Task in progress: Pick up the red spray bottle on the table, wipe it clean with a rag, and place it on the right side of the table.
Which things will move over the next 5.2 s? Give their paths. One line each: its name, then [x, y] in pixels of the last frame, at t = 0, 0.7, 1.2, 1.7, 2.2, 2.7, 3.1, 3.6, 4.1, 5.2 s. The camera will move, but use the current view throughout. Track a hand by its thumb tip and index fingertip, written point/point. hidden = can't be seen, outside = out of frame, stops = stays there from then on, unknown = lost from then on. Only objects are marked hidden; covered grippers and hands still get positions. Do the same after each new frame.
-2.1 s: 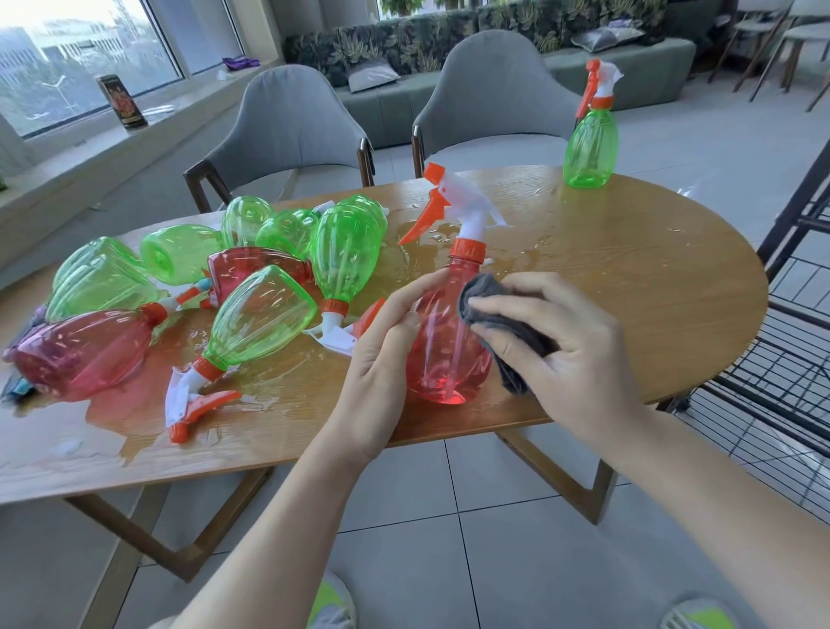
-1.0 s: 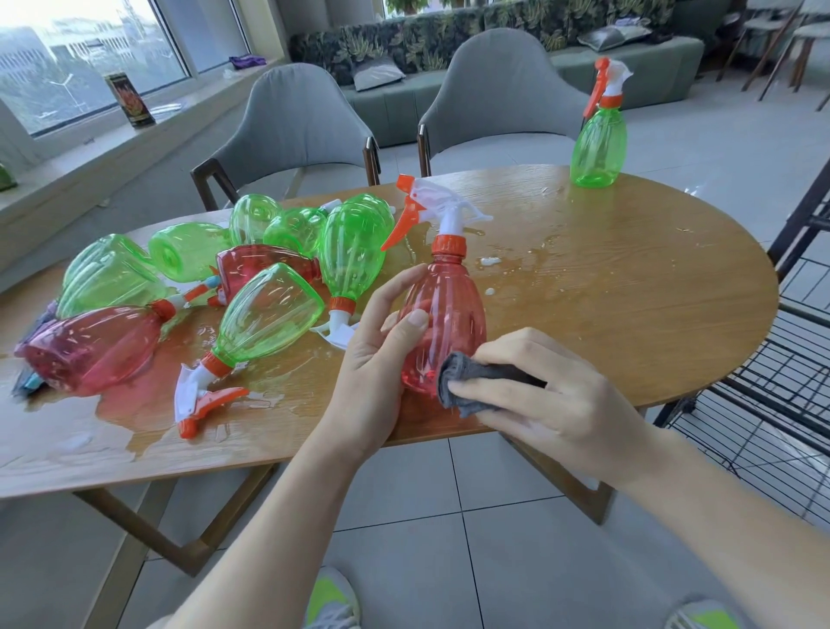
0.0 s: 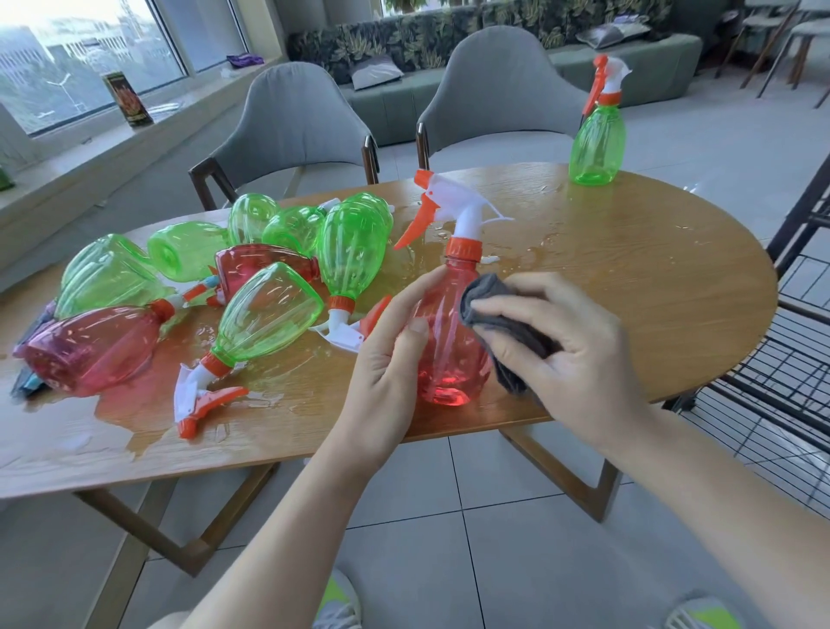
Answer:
red spray bottle with white and orange nozzle: [450, 324] [443, 307] [451, 320] [446, 321] [439, 302] [442, 305] [442, 320] [436, 305] [435, 321] [440, 328]
dark gray rag: [506, 329] [464, 384] [512, 322] [500, 328] [472, 348] [465, 349] [501, 335] [462, 356] [473, 336] [502, 334]
left hand: [419, 321]/[441, 277] [407, 311]/[428, 272] [413, 319]/[441, 277] [420, 312]/[441, 281] [425, 306]/[431, 266] [429, 305]/[437, 266] [418, 315]/[434, 274] [412, 304]/[428, 273] [415, 312]/[432, 279] [435, 329]/[428, 282]
right hand: [489, 326]/[482, 302] [466, 394]/[449, 372] [503, 301]/[497, 275] [485, 323]/[478, 298] [468, 348]/[458, 328] [467, 360]/[451, 330] [481, 321]/[475, 295] [462, 364]/[451, 344] [464, 332]/[458, 308] [488, 310]/[485, 285]

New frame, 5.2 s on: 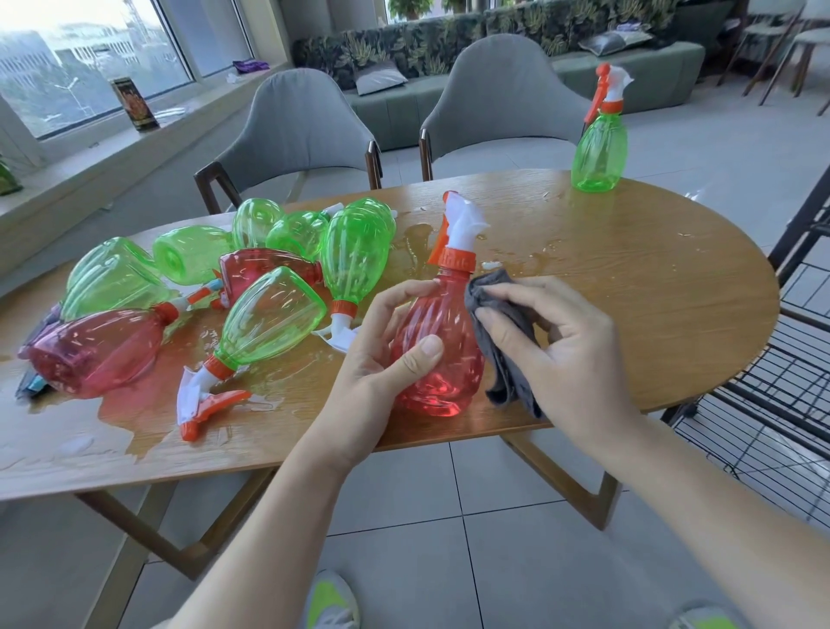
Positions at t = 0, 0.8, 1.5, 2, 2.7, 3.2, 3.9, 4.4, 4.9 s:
red spray bottle with white and orange nozzle: [442, 333] [426, 316] [440, 330] [432, 325] [433, 313] [436, 320] [449, 331] [433, 323] [425, 312]
dark gray rag: [503, 340] [448, 396] [500, 352] [487, 358] [440, 385] [474, 351] [509, 328] [487, 344] [451, 383]
left hand: [437, 334]/[430, 287] [411, 312]/[408, 280] [411, 327]/[434, 281] [405, 311]/[428, 279] [420, 305]/[417, 273] [425, 327]/[428, 280] [423, 330]/[445, 290] [416, 313]/[421, 272] [404, 311]/[413, 274]
right hand: [490, 316]/[487, 291] [455, 397]/[444, 382] [487, 326]/[484, 303] [470, 353]/[465, 329] [443, 391]/[431, 372] [471, 354]/[462, 332] [491, 308]/[486, 282] [469, 335]/[467, 306] [456, 390]/[443, 370]

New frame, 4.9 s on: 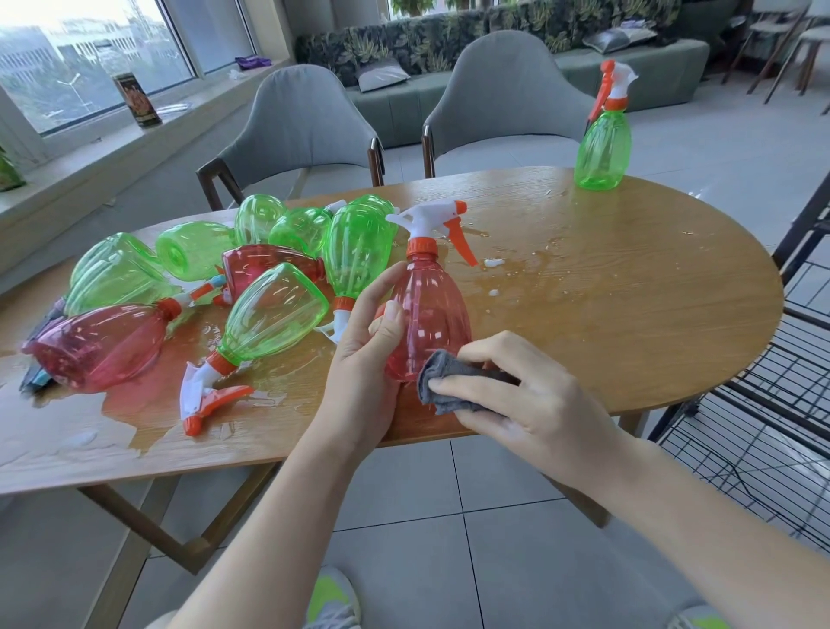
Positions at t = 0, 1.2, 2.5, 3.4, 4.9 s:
red spray bottle with white and orange nozzle: [428, 309] [441, 322] [442, 318] [437, 307] [495, 265]
dark gray rag: [454, 380] [499, 335] [498, 336] [457, 374] [517, 310]
left hand: [407, 307]/[416, 270] [439, 328]/[425, 276] [414, 314]/[427, 271] [419, 305]/[421, 272] [478, 229]/[463, 229]
right hand: [459, 387]/[446, 367] [484, 317]/[481, 291] [489, 304]/[489, 279] [464, 380]/[447, 360] [513, 327]/[497, 299]

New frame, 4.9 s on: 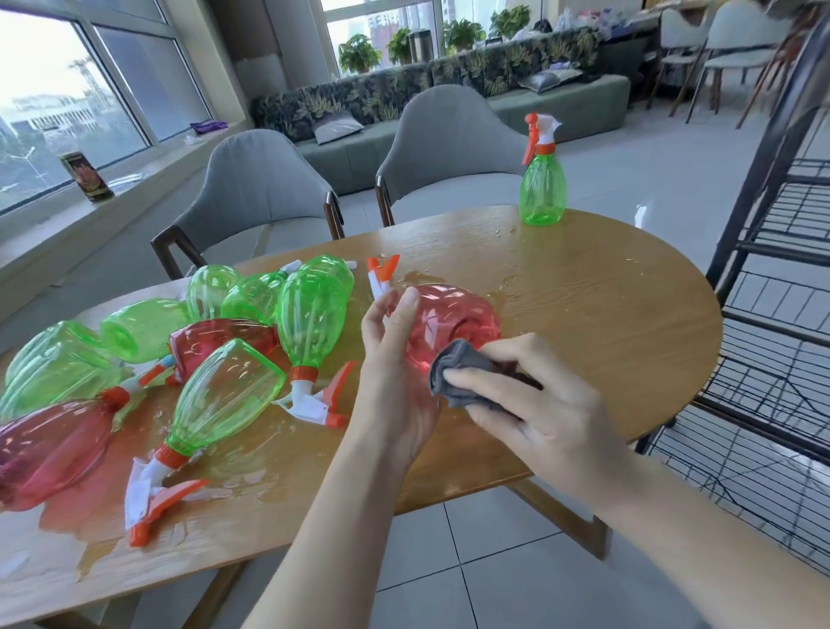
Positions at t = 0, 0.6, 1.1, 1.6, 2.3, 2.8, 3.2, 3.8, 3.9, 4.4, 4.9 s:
red spray bottle with white and orange nozzle: [444, 322] [447, 331] [435, 330] [422, 338] [480, 341] [490, 350] [485, 354] [472, 355] [464, 354] stops
dark gray rag: [467, 370] [533, 352] [487, 352] [550, 330] [552, 290] [524, 267] [571, 273] [539, 302] [539, 318] [552, 300] [540, 307]
left hand: [420, 292]/[410, 288] [429, 292]/[429, 299] [415, 291]/[412, 301] [443, 320]/[403, 282] [500, 375]/[463, 290] [516, 413]/[477, 311] [508, 417]/[471, 315] [496, 408]/[465, 316] [494, 402]/[460, 316] stops
right hand: [464, 388]/[446, 360] [525, 331]/[525, 306] [488, 345]/[483, 323] [541, 304]/[543, 284] [545, 260]/[547, 239] [514, 265]/[514, 244] [562, 259]/[564, 239] [532, 293]/[531, 271] [533, 311]/[533, 288] [557, 252]/[553, 238] [532, 277]/[521, 264]

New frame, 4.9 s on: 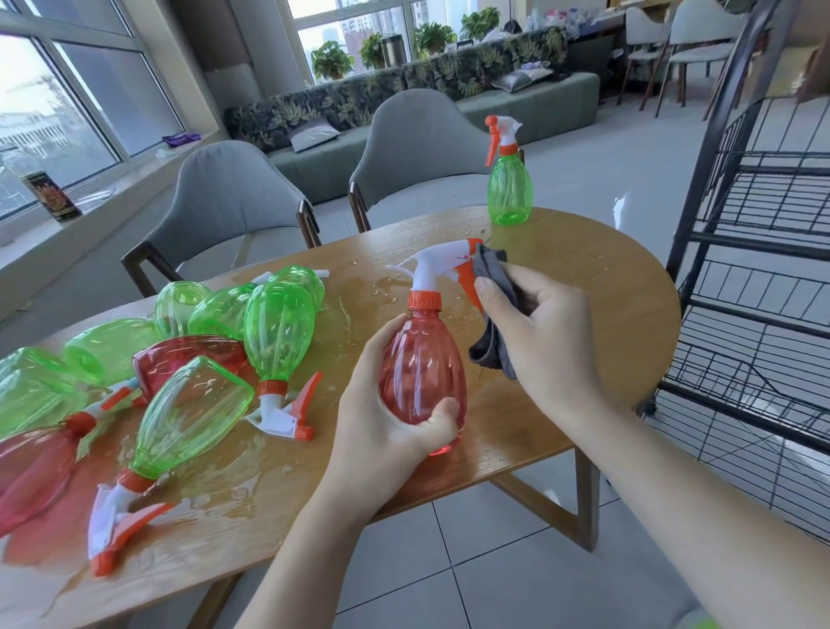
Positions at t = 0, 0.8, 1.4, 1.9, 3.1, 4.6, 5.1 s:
red spray bottle with white and orange nozzle: [423, 361] [433, 364] [446, 370] [416, 352] [438, 368] [440, 363] [435, 354]
dark gray rag: [497, 309] [534, 273] [492, 273] [492, 373] [489, 354] [454, 293] [508, 302]
left hand: [452, 409]/[415, 324] [449, 434]/[433, 323] [459, 435]/[443, 322] [443, 415]/[397, 312] [466, 409]/[410, 317] [476, 407]/[431, 318] [464, 402]/[420, 320]
right hand: [487, 280]/[477, 268] [527, 262]/[510, 249] [489, 270]/[465, 249] [473, 325]/[463, 332] [446, 308]/[450, 307] [441, 310]/[433, 288] [495, 308]/[486, 287]

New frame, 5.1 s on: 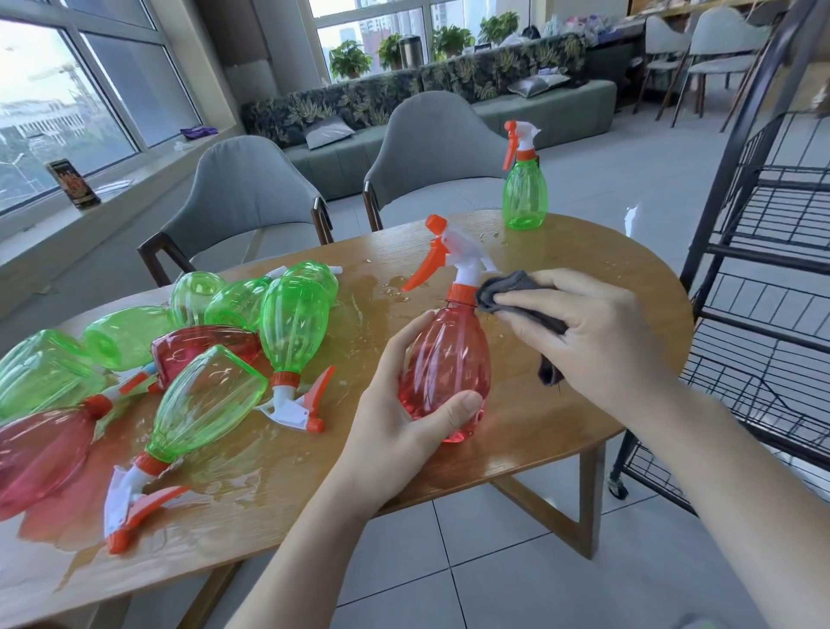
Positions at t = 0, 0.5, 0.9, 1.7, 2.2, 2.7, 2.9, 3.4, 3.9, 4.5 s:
red spray bottle with white and orange nozzle: [450, 353] [468, 357] [465, 360] [463, 360] [464, 362] [462, 361] [457, 360] [452, 360] [478, 334] [572, 221]
dark gray rag: [524, 305] [507, 238] [511, 267] [522, 265] [541, 268] [543, 282] [517, 301] [522, 312] [577, 339] [653, 328]
left hand: [477, 401]/[436, 318] [489, 418]/[457, 324] [485, 416]/[452, 323] [484, 419]/[451, 326] [487, 418]/[455, 325] [487, 416]/[452, 324] [484, 413]/[450, 321] [478, 413]/[447, 325] [511, 375]/[460, 295] [598, 248]/[549, 212]
right hand: [511, 310]/[503, 289] [503, 233]/[516, 199] [505, 254]/[507, 228] [509, 256]/[516, 233] [529, 263]/[529, 241] [526, 277]/[526, 258] [497, 296]/[491, 276] [504, 292]/[505, 275] [570, 297]/[572, 288] [655, 278]/[658, 272]

